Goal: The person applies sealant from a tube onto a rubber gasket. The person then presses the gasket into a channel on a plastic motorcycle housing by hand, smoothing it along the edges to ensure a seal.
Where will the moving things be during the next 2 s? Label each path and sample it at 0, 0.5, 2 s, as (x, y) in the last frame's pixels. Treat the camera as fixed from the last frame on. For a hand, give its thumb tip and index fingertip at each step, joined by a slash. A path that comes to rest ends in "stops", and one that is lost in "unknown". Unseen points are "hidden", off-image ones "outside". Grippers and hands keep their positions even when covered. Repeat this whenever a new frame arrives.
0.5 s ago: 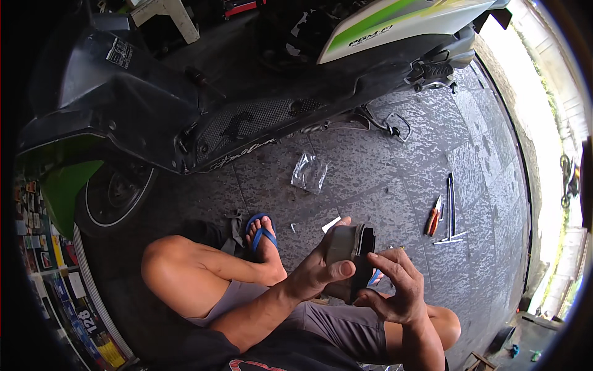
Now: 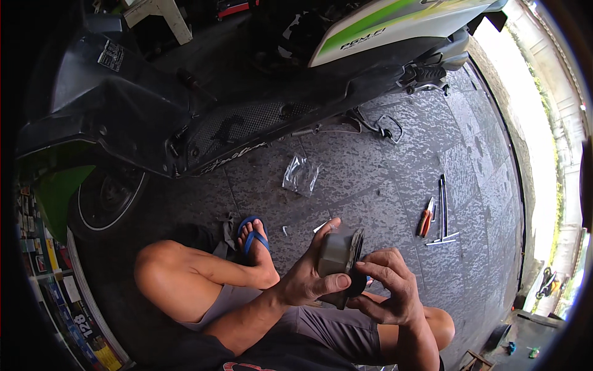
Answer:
grey motorcycle housing cover: (337, 268) (339, 257) (257, 242)
black rubber gasket: (357, 268) (359, 264) (259, 241)
left hand: (349, 278)/(335, 222) (354, 299)/(330, 216) (221, 261)/(240, 214)
right hand: (355, 300)/(358, 264) (368, 308)/(365, 262) (333, 236)/(328, 246)

